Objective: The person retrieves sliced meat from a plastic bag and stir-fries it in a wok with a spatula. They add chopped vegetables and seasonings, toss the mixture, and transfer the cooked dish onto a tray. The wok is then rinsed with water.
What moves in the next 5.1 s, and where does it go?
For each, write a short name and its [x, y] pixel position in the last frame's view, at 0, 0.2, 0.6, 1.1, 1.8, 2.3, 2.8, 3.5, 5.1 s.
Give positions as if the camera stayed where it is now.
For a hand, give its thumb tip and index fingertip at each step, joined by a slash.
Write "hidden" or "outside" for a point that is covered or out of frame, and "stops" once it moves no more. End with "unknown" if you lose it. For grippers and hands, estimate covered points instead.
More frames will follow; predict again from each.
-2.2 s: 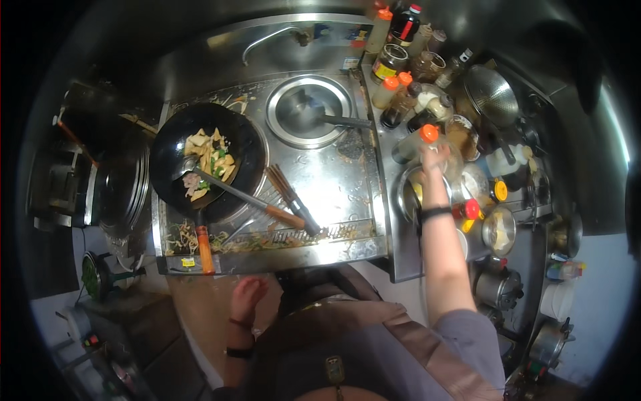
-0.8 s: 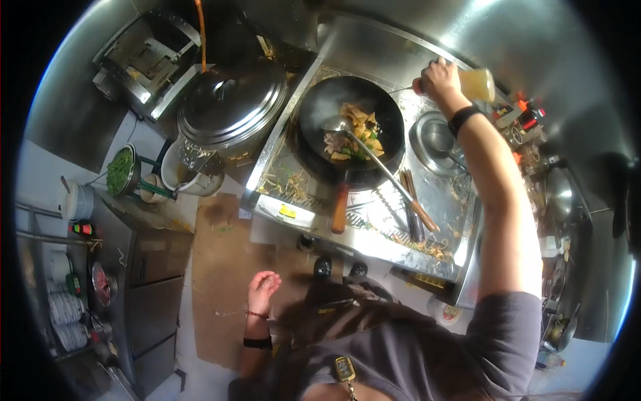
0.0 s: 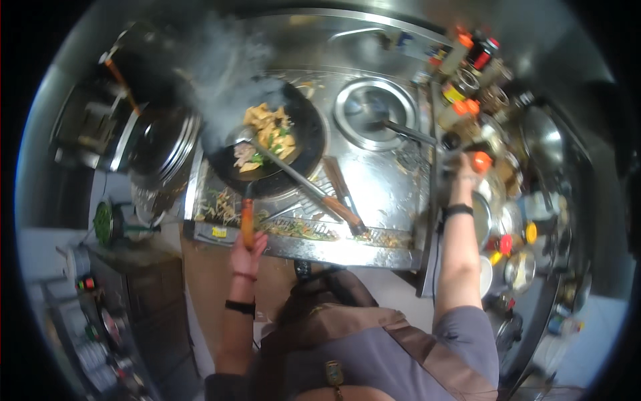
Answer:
black wok with wooden handle: [262, 134] [259, 135] [256, 136] [253, 150] [259, 135] stops
long steel ladle with wooden handle: [301, 178] [301, 178] [298, 189] [315, 170] [295, 174] [420, 209] [447, 226] [450, 222] [453, 209]
small metal spoon: hidden hidden hidden hidden hidden [497, 225] [500, 223] [511, 191] [506, 198]
left hand: [239, 230]/[252, 229] [243, 235]/[253, 235] [267, 225]/[267, 221] [247, 256]/[248, 257] [321, 267]/[319, 238] [394, 292]/[399, 276] [441, 277]/[443, 267] [450, 267]/[452, 260] [456, 256]/[458, 247]
right hand: [465, 155]/[484, 159] [454, 159]/[476, 156] [360, 232]/[350, 216] [373, 222]/[370, 200] [329, 273]/[319, 266] [503, 239]/[505, 239] [509, 234]/[506, 230] [516, 201]/[517, 196] [514, 208]/[513, 199]

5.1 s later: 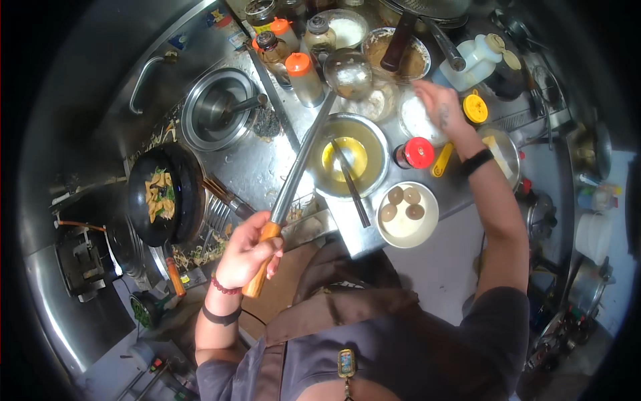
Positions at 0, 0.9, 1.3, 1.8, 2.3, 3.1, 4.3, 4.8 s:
black wok with wooden handle: [160, 196] [160, 196] [160, 196] [160, 196] [158, 216] [159, 200] [160, 194] [162, 209]
long steel ladle with wooden handle: [301, 162] [309, 173] [251, 237] [168, 238] [203, 239] [200, 175] [169, 229] [178, 208]
small metal spoon: [409, 84] [416, 89] [431, 131] hidden hidden hidden hidden hidden
left hand: [279, 243]/[285, 227] [285, 253]/[289, 237] [234, 316]/[243, 294] [184, 272]/[175, 261] [185, 294]/[188, 292] [180, 268]/[181, 267] [183, 265]/[185, 265] [185, 282]/[188, 279]
right hand: [424, 91]/[416, 81] [444, 91]/[437, 87] [466, 150]/[471, 134] [202, 276]/[200, 262] [260, 276]/[238, 251] [231, 208]/[231, 201] [207, 253]/[198, 236] [215, 219]/[198, 204]

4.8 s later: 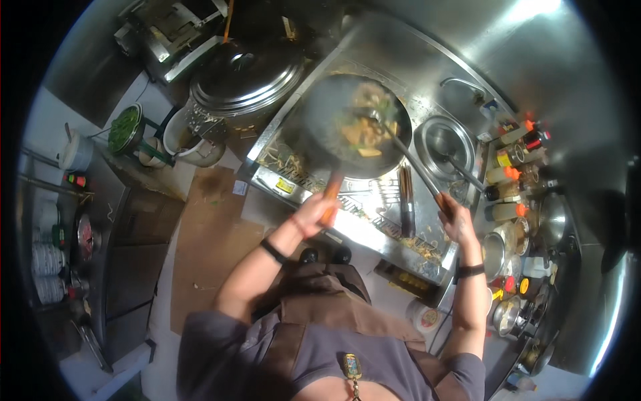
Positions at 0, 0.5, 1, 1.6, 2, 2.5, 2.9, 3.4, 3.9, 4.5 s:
black wok with wooden handle: [357, 126] [362, 120] [358, 127] [362, 118] [356, 125] [354, 127] [364, 118] [358, 125] [359, 121] [367, 118]
long steel ladle with wooden handle: [416, 165] [417, 167] [422, 200] [422, 166] [414, 215] [432, 178] [400, 159] [414, 201] [419, 169] [406, 198]
left hand: [338, 202]/[337, 202] [351, 185]/[349, 188] [340, 189]/[337, 191] [345, 184]/[340, 185] [326, 215]/[324, 213] [331, 206]/[330, 204] [353, 188]/[349, 188] [334, 195]/[333, 194] [346, 184]/[342, 186] [344, 190]/[342, 188]
right hand: [443, 213]/[445, 192] [419, 209]/[425, 195] [455, 252]/[454, 233] [424, 220]/[433, 205] [454, 274]/[453, 264] [451, 249]/[457, 228] [399, 198]/[405, 187] [452, 247]/[448, 236] [431, 243]/[426, 231] [402, 260]/[407, 248]

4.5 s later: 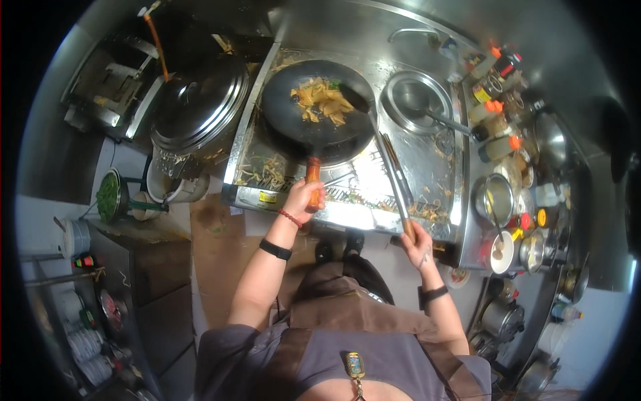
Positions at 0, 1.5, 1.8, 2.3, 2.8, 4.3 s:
long steel ladle with wooden handle: [389, 168] [464, 271] [464, 265] [463, 266] [463, 264] [506, 241]
left hand: [322, 183]/[319, 182] [439, 246]/[436, 247] [435, 249]/[431, 249] [435, 256]/[430, 254] [432, 258]/[430, 256] [366, 236]/[370, 234]
right hand: [404, 233]/[406, 219] [450, 278]/[446, 282] [452, 270]/[449, 272] [452, 271]/[449, 273] [448, 272]/[446, 273] [487, 308]/[480, 295]

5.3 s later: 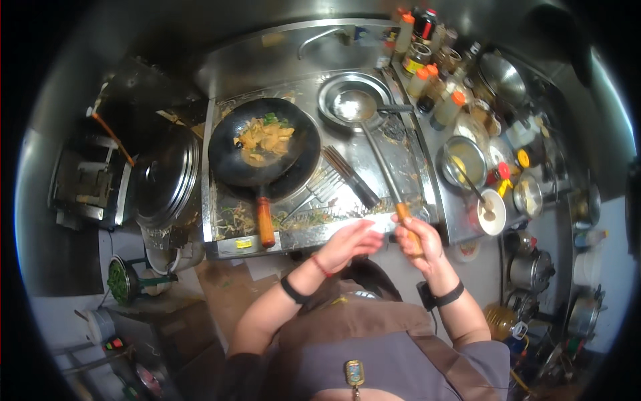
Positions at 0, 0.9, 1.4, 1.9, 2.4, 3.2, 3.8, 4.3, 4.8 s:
black wok with wooden handle: [262, 142] [262, 142] [262, 142] [262, 142] [262, 142] [262, 142] [262, 142] [260, 152] [259, 158]
long steel ladle with wooden handle: [382, 165] [363, 210] [360, 206] [360, 205] [356, 204] [343, 202] [304, 152] [305, 185] [324, 145]
dark chopsticks: [468, 180] [473, 169] [386, 178] [386, 165] [384, 166] [463, 177] stops
left hand: [368, 231]/[374, 225] [355, 237]/[363, 231] [352, 230]/[360, 228] [351, 231]/[358, 229] [347, 231]/[355, 229] [337, 246]/[340, 237] [305, 204]/[297, 187] [272, 241]/[270, 240] [272, 263]/[273, 257]
right hand: [407, 218]/[397, 217] [484, 167]/[479, 166] [395, 181]/[391, 179] [393, 170]/[390, 167] [392, 174]/[390, 171] [481, 193]/[480, 183] [330, 205]/[331, 198] [372, 213]/[365, 203] [380, 179]/[373, 158]

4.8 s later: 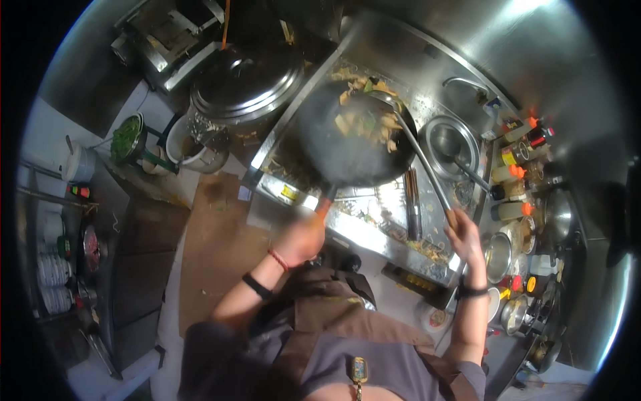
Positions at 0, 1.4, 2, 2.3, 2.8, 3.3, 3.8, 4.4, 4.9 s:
long steel ladle with wooden handle: [429, 170] [429, 172] [430, 198] [436, 173] [388, 160] stops
small squeeze bottle with orange nozzle: [504, 174] [504, 174] [504, 174] [504, 174] [504, 174] [499, 180] [519, 189] [449, 116] [440, 130]
left hand: [320, 231]/[323, 227] [341, 195]/[339, 195] [330, 206]/[329, 207] [314, 229]/[316, 229] [309, 183]/[307, 192] [263, 215]/[262, 217] [271, 215]/[271, 218] [264, 222]/[263, 221] [234, 243]/[235, 242]
right hand: [448, 228]/[454, 209] [437, 228]/[445, 215] [462, 249]/[465, 235] [449, 242]/[458, 224] [416, 186]/[429, 171] [481, 166]/[495, 169] [515, 185]/[515, 188] [456, 114]/[453, 110] [441, 134]/[444, 128]

